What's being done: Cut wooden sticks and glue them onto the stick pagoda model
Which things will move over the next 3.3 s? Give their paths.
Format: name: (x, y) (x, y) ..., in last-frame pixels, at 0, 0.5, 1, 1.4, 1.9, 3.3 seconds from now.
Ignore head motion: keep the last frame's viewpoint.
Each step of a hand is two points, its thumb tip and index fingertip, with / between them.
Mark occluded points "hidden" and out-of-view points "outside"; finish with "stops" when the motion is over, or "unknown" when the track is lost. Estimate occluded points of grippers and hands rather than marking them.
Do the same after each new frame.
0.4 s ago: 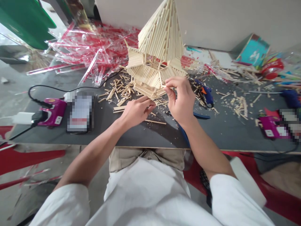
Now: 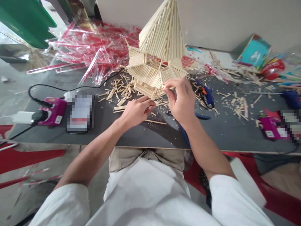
left hand: (153, 107)/(155, 107) (153, 106)/(155, 106) (152, 107)/(155, 107) (153, 107)/(155, 107) (153, 107)/(155, 107) (166, 116)/(166, 91)

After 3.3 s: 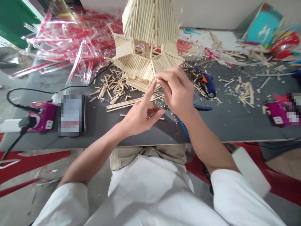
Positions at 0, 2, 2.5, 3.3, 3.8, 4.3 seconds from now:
left hand: (161, 111)/(159, 84) (143, 93)/(142, 92) (136, 88)/(133, 88) (130, 84)/(128, 84) (124, 77)/(123, 78) (137, 93)/(141, 94)
right hand: (161, 82)/(153, 77) (179, 73)/(180, 60) (162, 80)/(161, 83) (156, 88)/(157, 86) (159, 89)/(157, 86) (172, 82)/(170, 82)

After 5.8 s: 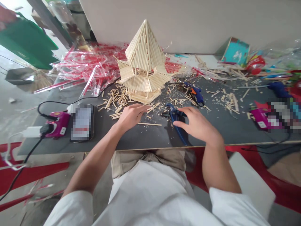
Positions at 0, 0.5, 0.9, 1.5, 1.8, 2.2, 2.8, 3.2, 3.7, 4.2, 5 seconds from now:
blue-handled cutter: (176, 117) (176, 117) (177, 119) (180, 116) (183, 116) (180, 116) (168, 116) (165, 116) stops
left hand: (144, 111)/(151, 109) (150, 114)/(145, 115) (149, 113)/(150, 113) (148, 114)/(149, 116) (145, 115)/(148, 118) (159, 103)/(158, 101) (165, 103)/(159, 107) (162, 103)/(156, 109) (161, 103)/(156, 106) (158, 103)/(155, 112) (159, 103)/(155, 112)
right hand: (174, 121)/(176, 109) (174, 131)/(184, 112) (175, 131)/(189, 112) (182, 124)/(185, 118) (184, 124)/(185, 118) (182, 125)/(176, 125) (170, 129)/(168, 123) (167, 129)/(166, 123) (167, 126)/(166, 128) (167, 126)/(166, 132) (166, 124)/(167, 131)

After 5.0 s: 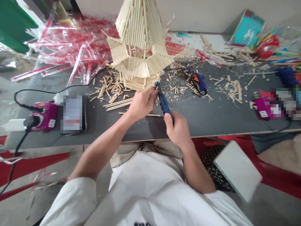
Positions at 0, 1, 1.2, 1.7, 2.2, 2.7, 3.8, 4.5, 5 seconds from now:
blue-handled cutter: (164, 104) (164, 106) (165, 106) (190, 97) (190, 101) (192, 102) stops
short wooden stick piece: (156, 88) (156, 90) (157, 90) (153, 91) (151, 94) (149, 94) (150, 97) stops
left hand: (158, 91)/(154, 102) (157, 95)/(152, 103) (157, 95)/(151, 103) (155, 96)/(153, 107) (150, 98)/(151, 104) (147, 99)/(146, 106) (151, 100)/(147, 110) stops
right hand: (165, 114)/(166, 122) (165, 116)/(168, 123) (166, 116)/(169, 124) (187, 107)/(188, 115) (187, 107)/(202, 100) (151, 98)/(148, 97) (155, 98)/(151, 99) stops

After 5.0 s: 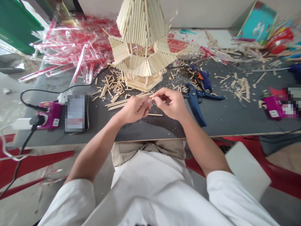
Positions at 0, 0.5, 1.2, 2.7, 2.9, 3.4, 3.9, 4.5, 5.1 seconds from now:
short wooden stick piece: (152, 97) (152, 96) (152, 95) (153, 96) (153, 96) (152, 95) (145, 88) (152, 95) (152, 95)
left hand: (152, 101)/(148, 110) (150, 101)/(148, 110) (149, 99)/(149, 106) (150, 100)/(148, 106) (151, 100)/(148, 106) (151, 97)/(149, 107) (147, 89)/(148, 100) (153, 99)/(153, 106) (152, 98)/(151, 108)
right hand: (154, 99)/(153, 99) (155, 98)/(152, 99) (155, 97)/(154, 96) (156, 99)/(161, 100) (155, 99)/(161, 99) (154, 101)/(159, 98) (157, 100)/(161, 97) (155, 99)/(152, 96) (155, 101)/(151, 98)

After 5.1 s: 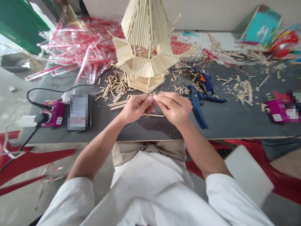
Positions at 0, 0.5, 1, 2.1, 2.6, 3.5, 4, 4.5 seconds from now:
blue glue gun with orange trigger: (207, 80) (207, 80) (207, 80) (206, 79) (208, 77) (192, 60) (188, 61) (189, 61)
left hand: (154, 99)/(153, 109) (154, 100)/(152, 105) (154, 96)/(154, 101) (154, 95)/(153, 100) (154, 99)/(154, 99) (151, 96)/(151, 96) stops
right hand: (157, 102)/(153, 99) (155, 103)/(152, 100) (157, 102)/(156, 100) (198, 87)/(208, 84) (203, 83)/(211, 84) (184, 72)/(188, 67) (183, 74)/(185, 70) (183, 73)/(185, 69)

